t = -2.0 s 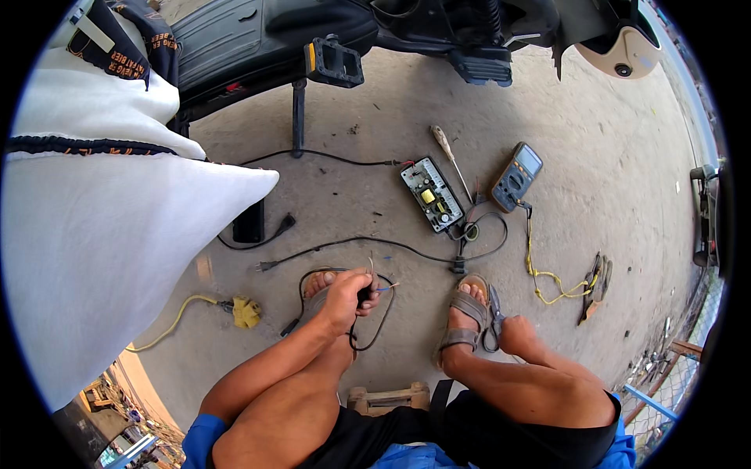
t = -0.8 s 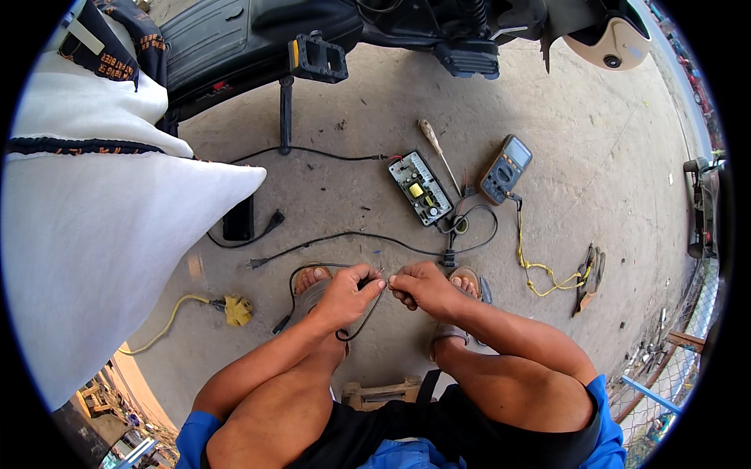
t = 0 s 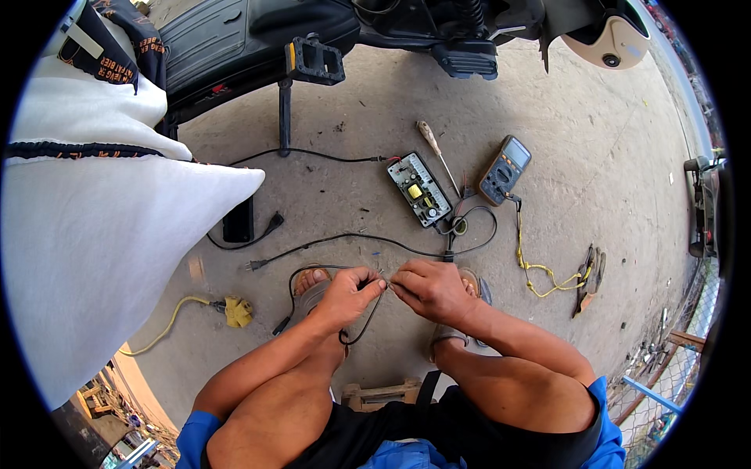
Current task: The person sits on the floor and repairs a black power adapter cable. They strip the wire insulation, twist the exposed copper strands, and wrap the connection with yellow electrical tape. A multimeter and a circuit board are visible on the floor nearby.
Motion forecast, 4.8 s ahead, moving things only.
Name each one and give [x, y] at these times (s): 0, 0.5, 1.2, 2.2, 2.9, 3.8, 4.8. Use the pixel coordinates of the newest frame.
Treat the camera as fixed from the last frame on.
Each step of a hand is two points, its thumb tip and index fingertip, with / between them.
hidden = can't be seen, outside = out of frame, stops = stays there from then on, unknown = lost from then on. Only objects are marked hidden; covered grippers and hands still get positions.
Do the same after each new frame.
left hand: [386, 281]/[385, 285] [385, 282]/[381, 285] [385, 279]/[383, 282] [379, 278]/[381, 292] [387, 296]/[387, 299] [388, 292]/[390, 290] [382, 309]/[390, 317]
right hand: [398, 290]/[396, 280] [402, 274]/[401, 283] [403, 273]/[403, 289] [408, 275]/[405, 269] [394, 289]/[401, 295] [394, 291]/[398, 284] [400, 311]/[387, 290]

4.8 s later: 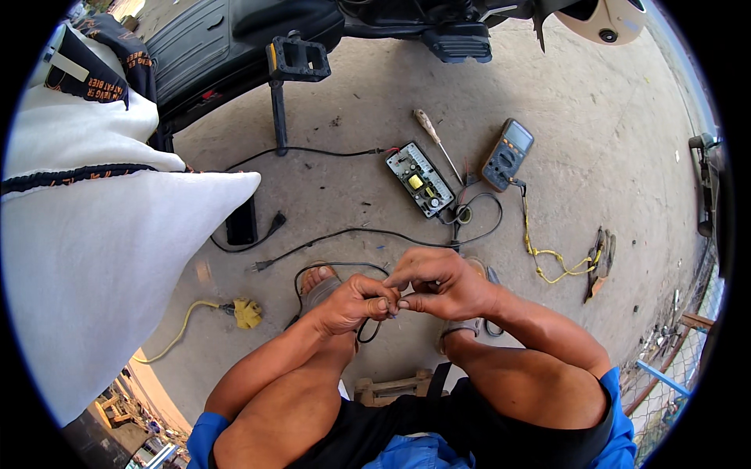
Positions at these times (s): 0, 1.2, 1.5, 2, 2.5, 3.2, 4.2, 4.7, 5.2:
short black cable with stripped wire ends: [368, 340] [352, 329] [348, 329] [349, 329] [351, 327] [369, 322] [370, 309] [368, 295] [359, 292]
black-handled scissors: [494, 321] [494, 321] [494, 321] [494, 321] [494, 321] [494, 321] [494, 321] [499, 284] [513, 290]
left hand: [385, 305]/[395, 312] [392, 286]/[390, 287] [391, 284]/[392, 284] [389, 282]/[390, 281] [391, 278]/[392, 279] [356, 239]/[368, 238] [347, 247]/[352, 241] [339, 239]/[342, 231] [343, 194]/[342, 181]
right hand: [403, 307]/[389, 287] [408, 282]/[408, 275] [402, 278]/[412, 280] [410, 271]/[411, 261] [405, 272]/[412, 270] [589, 423]/[528, 431] [497, 296]/[504, 296] [499, 328]/[511, 316] [508, 337]/[516, 329]

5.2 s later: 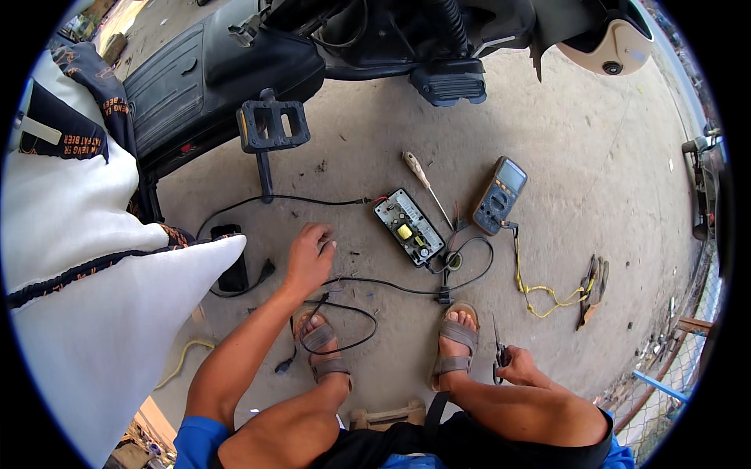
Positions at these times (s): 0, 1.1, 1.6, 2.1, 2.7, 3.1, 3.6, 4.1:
black-handled scissors: [499, 352] [394, 235] [382, 218] [382, 213] [380, 217] stops
left hand: [332, 243]/[331, 230] [361, 211]/[361, 206] stops
right hand: [499, 370]/[507, 361] [377, 272]/[385, 283] [368, 256]/[377, 269] [365, 254]/[375, 263] [367, 257]/[377, 264] [365, 257]/[377, 263] [366, 259]/[374, 267] [369, 258]/[380, 264]

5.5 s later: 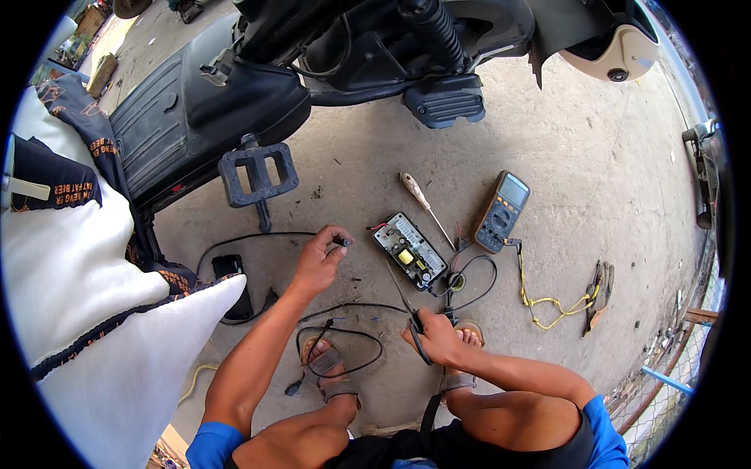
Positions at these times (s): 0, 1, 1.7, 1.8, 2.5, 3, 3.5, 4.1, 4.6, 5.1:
black-handled scissors: [411, 317] [471, 330] [503, 342] [503, 342] [501, 337] [496, 345] [486, 361] stops
black charger output cable with strain relief: [229, 240] [223, 257] [222, 272] [222, 274] [222, 280] [238, 287] [255, 284] [255, 290] [255, 291] [259, 277]
left hand: [345, 250]/[346, 242] [348, 271]/[344, 259] [342, 302]/[337, 290] [343, 308]/[338, 295] [346, 322]/[338, 313] [355, 336]/[350, 327] [379, 355]/[376, 346] [371, 355]/[365, 342] [367, 348]/[362, 336] [332, 331]/[326, 318]
right hand: [401, 331]/[422, 327] [472, 350]/[488, 342] [503, 360]/[516, 352] [503, 361]/[516, 353] [503, 359]/[511, 352] [479, 349]/[482, 337] [375, 356]/[361, 329] [365, 354]/[360, 338] [359, 350]/[370, 344] [378, 339]/[377, 329]

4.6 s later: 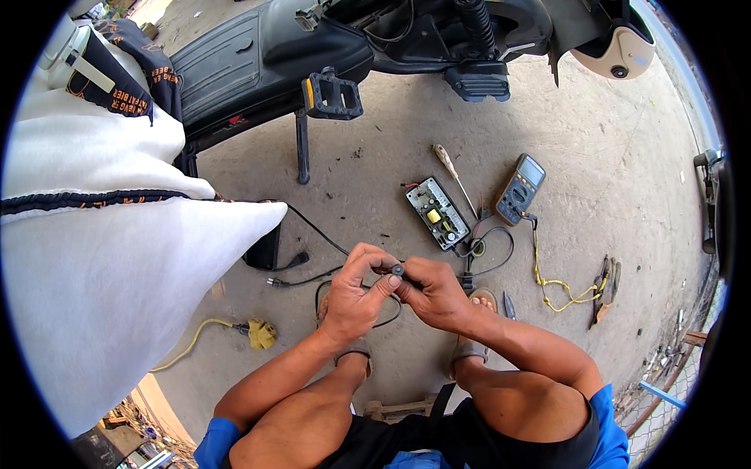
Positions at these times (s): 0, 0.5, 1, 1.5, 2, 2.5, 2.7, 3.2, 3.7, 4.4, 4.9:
short black cable with stripped wire ends: [388, 321] [388, 321] [388, 321] [388, 321] [388, 321] [388, 321] [388, 321] [375, 330] [362, 313] [390, 288] [402, 281]
black charger output cable with strain relief: [298, 213] [300, 207] [299, 207] [309, 198] [326, 187] [382, 301] [393, 300] [398, 299] [389, 309] [420, 279] [396, 322]
left hand: [399, 280]/[395, 268] [357, 278]/[354, 264] [303, 267]/[298, 253] [257, 254]/[247, 239] [226, 270]/[219, 253] [273, 324]/[269, 328] [292, 344]/[289, 352] [281, 338]/[279, 341] [286, 302]/[265, 327] [402, 317]/[363, 311] [386, 326]/[369, 301]
right hand: [389, 284]/[400, 281] [407, 279]/[406, 269] [405, 274]/[406, 266] [414, 258]/[411, 251] [490, 235]/[480, 225] [572, 228]/[563, 256] [561, 234]/[556, 261] [546, 238]/[540, 265] [516, 251]/[513, 277] [398, 301]/[394, 283] [413, 294]/[401, 279]

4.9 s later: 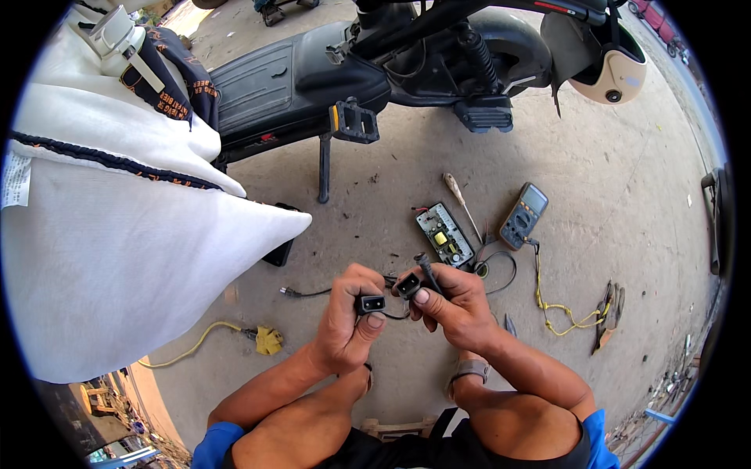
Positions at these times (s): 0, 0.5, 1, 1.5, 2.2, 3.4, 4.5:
short black cable with stripped wire ends: [406, 286] [406, 291] [403, 302] [397, 310] [388, 311] [368, 300] [358, 249]
black charger output cable with strain relief: [397, 318] [396, 317] [420, 282] [418, 284] [414, 283] [426, 289] [393, 285]
left hand: [387, 318]/[374, 295] [384, 310]/[370, 290] [385, 316]/[390, 284] [386, 319]/[398, 286] [410, 314]/[396, 285] [397, 305]/[379, 274] [244, 304]/[226, 232]
right hand: [414, 294]/[404, 282] [413, 300]/[400, 285] [413, 307]/[395, 294] [404, 310]/[387, 293] [397, 312]/[388, 294] [416, 287]/[398, 287] [501, 272]/[486, 287]

